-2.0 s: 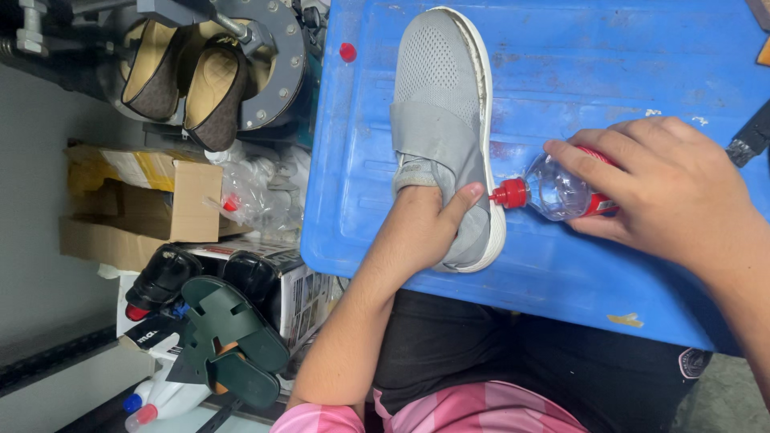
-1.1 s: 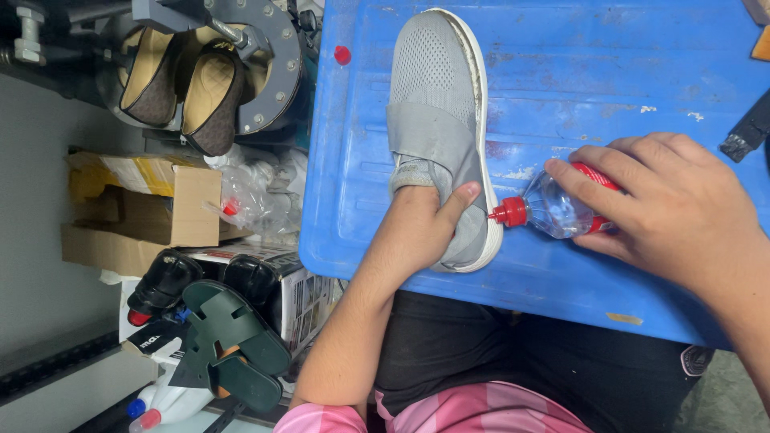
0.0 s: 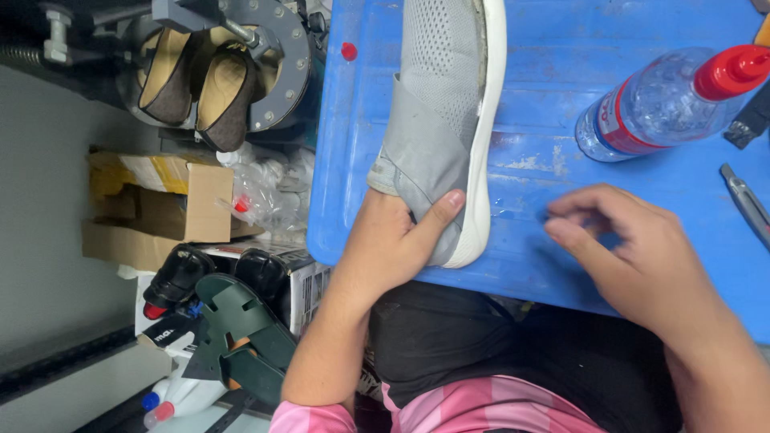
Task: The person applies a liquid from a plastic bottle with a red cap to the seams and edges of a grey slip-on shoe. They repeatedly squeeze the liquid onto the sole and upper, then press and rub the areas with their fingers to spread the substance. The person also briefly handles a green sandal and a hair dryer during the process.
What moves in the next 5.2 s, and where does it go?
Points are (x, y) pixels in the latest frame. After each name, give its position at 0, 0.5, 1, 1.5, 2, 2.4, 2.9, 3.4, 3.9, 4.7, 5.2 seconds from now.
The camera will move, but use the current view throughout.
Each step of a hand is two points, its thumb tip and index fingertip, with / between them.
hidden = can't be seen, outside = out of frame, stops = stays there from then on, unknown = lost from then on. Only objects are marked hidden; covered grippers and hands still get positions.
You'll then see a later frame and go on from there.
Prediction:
grey slip-on shoe with white sole: (443, 126) (466, 130) (462, 130) (461, 131) (463, 123) (456, 126) (461, 130) (459, 135) (449, 127) (436, 132) (437, 133)
left hand: (458, 200)/(443, 142) (495, 204)/(492, 163) (479, 197)/(475, 165) (465, 205)/(460, 174) (481, 200)/(478, 176) (477, 201)/(481, 180) (474, 201)/(477, 179) (469, 204)/(473, 183) (477, 192)/(475, 171) (459, 202)/(464, 185) (462, 208)/(467, 190)
right hand: (557, 228)/(568, 203) (500, 164)/(489, 147) (502, 160)/(482, 138) (502, 167)/(483, 148) (502, 159)/(476, 143) (487, 188)/(469, 163) (495, 200)/(477, 163) (500, 201)/(482, 162) (482, 204)/(469, 154) (488, 195)/(470, 156) (485, 193)/(469, 153)

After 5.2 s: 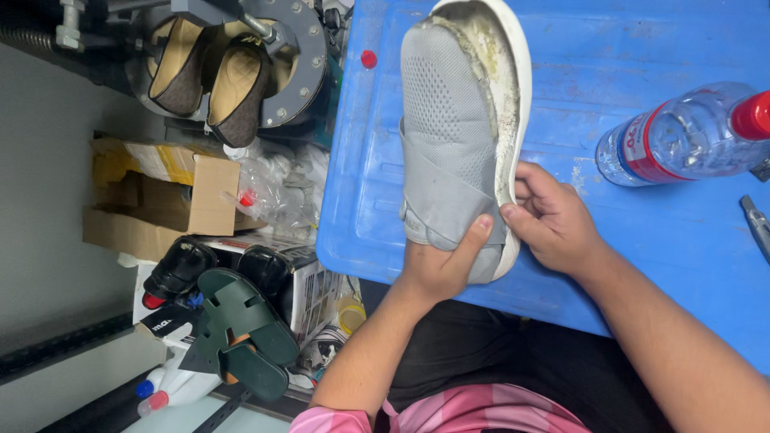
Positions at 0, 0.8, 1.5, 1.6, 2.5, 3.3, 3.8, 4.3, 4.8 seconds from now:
grey slip-on shoe with white sole: (461, 147) (448, 142) (447, 156) (444, 156) (438, 143) (456, 160) (448, 152) (418, 161) (418, 183)
left hand: (483, 223)/(489, 204) (506, 225)/(506, 216) (502, 247)/(503, 234) (497, 248)/(492, 223) (500, 221)/(495, 199) (490, 247)/(486, 212) (495, 239)/(495, 219) (480, 255)/(489, 195) (510, 243)/(495, 192)
right hand: (503, 208)/(489, 168) (502, 184)/(491, 179) (494, 171)/(480, 171) (493, 171)/(477, 171) (487, 192)/(485, 179) (508, 211)/(485, 186) (491, 205)/(483, 171) (479, 192)/(457, 150) (485, 176)/(477, 164)

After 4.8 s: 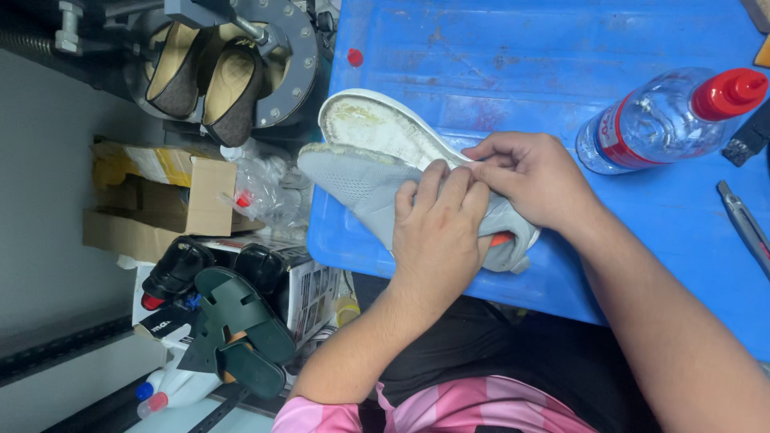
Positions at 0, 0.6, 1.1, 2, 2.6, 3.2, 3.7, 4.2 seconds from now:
grey slip-on shoe with white sole: (405, 178) (418, 188) (410, 173) (420, 209) (444, 182) (455, 188) (450, 181) (451, 181)
left hand: (501, 234)/(481, 184) (485, 224)/(498, 206) (493, 216)/(499, 193) (445, 160)/(409, 153) (470, 224)/(442, 183) (476, 189)/(445, 159) (463, 205)/(435, 166) (470, 187)/(434, 166)
right hand: (473, 168)/(465, 157) (471, 163)/(466, 159) (472, 161)/(466, 155) (495, 197)/(498, 127) (499, 187)/(508, 124) (480, 207)/(535, 110) (481, 205)/(532, 111) (469, 221)/(498, 129)

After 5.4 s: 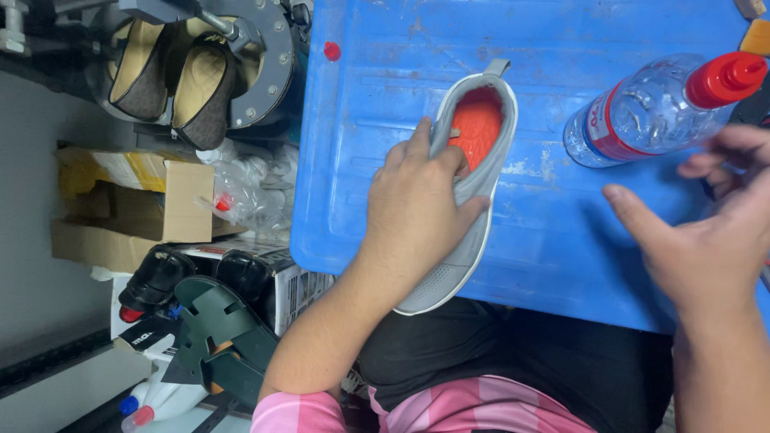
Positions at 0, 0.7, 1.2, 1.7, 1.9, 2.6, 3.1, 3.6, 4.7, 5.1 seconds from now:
grey slip-on shoe with white sole: (467, 190) (463, 179) (468, 171) (469, 173) (470, 173) (470, 174) (472, 177) (474, 180) (466, 179) (461, 187)
clear plastic bottle with red cap: (650, 111) (617, 172) (580, 173) (574, 181) (576, 175) (567, 187) (579, 184) (575, 187) (677, 117) (681, 111)
left hand: (483, 205)/(456, 169) (479, 172)/(444, 161) (484, 169)/(452, 161) (484, 169)/(455, 160) (483, 170)/(457, 161) (477, 167)/(455, 168) (488, 180)/(460, 161) (484, 182)/(464, 172) (498, 212)/(440, 117) (460, 215)/(446, 171)
right hand: (604, 197)/(701, 140) (582, 210)/(614, 121) (564, 216)/(566, 135) (565, 222)/(562, 142) (568, 219)/(566, 139) (563, 227)/(556, 150) (570, 225)/(568, 148) (569, 228)/(563, 153) (617, 171)/(735, 84) (516, 242)/(533, 190)

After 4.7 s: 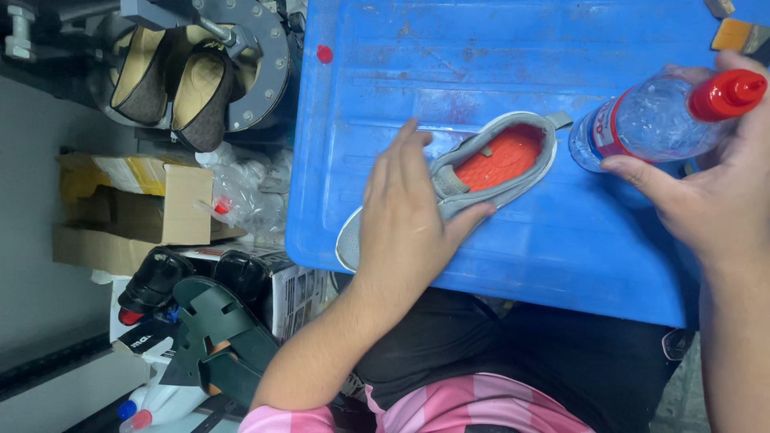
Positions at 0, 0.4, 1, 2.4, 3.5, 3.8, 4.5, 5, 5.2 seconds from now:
grey slip-on shoe with white sole: (455, 186) (451, 193) (451, 190) (438, 187) (465, 182) (468, 181) (475, 184) stops
clear plastic bottle with red cap: (656, 121) (659, 115) (659, 115) (659, 115) (656, 169) (614, 176) (586, 186) (580, 190) (589, 185)
left hand: (487, 217)/(427, 126) (452, 221)/(436, 179) (439, 199)/(439, 181) (479, 215)/(437, 155) (500, 162)/(473, 144) (496, 146)/(467, 134) (501, 151)/(465, 141) (500, 147)/(464, 145) (502, 149)/(467, 148)
right hand: (604, 173)/(714, 86) (506, 247)/(520, 195) (485, 187)/(484, 172) (479, 190)/(479, 169) (602, 220)/(689, 113) (576, 217)/(635, 131) (564, 225)/(605, 144) (565, 230)/(601, 149) (572, 225)/(611, 144)

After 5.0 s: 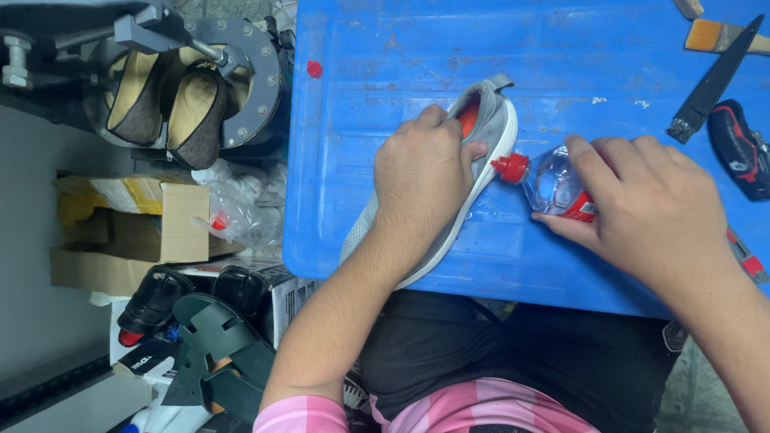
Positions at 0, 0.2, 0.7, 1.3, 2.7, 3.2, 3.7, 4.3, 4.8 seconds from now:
grey slip-on shoe with white sole: (463, 183) (466, 181) (465, 184) (445, 191) (423, 194) (445, 190) (442, 182) (439, 182) (452, 189)
clear plastic bottle with red cap: (559, 184) (567, 179) (556, 189) (640, 111) (630, 85) (630, 85) (630, 85) (630, 85) (641, 95)
left hand: (484, 147)/(451, 145) (486, 148)/(453, 149) (485, 148)/(454, 150) (475, 220)/(458, 179) (450, 194)/(455, 181) (468, 195)/(454, 176) (479, 195)/(457, 177) (474, 187)/(456, 175) (515, 162)/(493, 149)
right hand: (548, 223)/(577, 144) (554, 218)/(585, 140) (544, 227)/(572, 150) (595, 150)/(684, 65) (493, 182)/(499, 178) (491, 205)/(509, 163) (493, 184)/(511, 109) (511, 192)/(543, 133) (585, 147)/(692, 59)

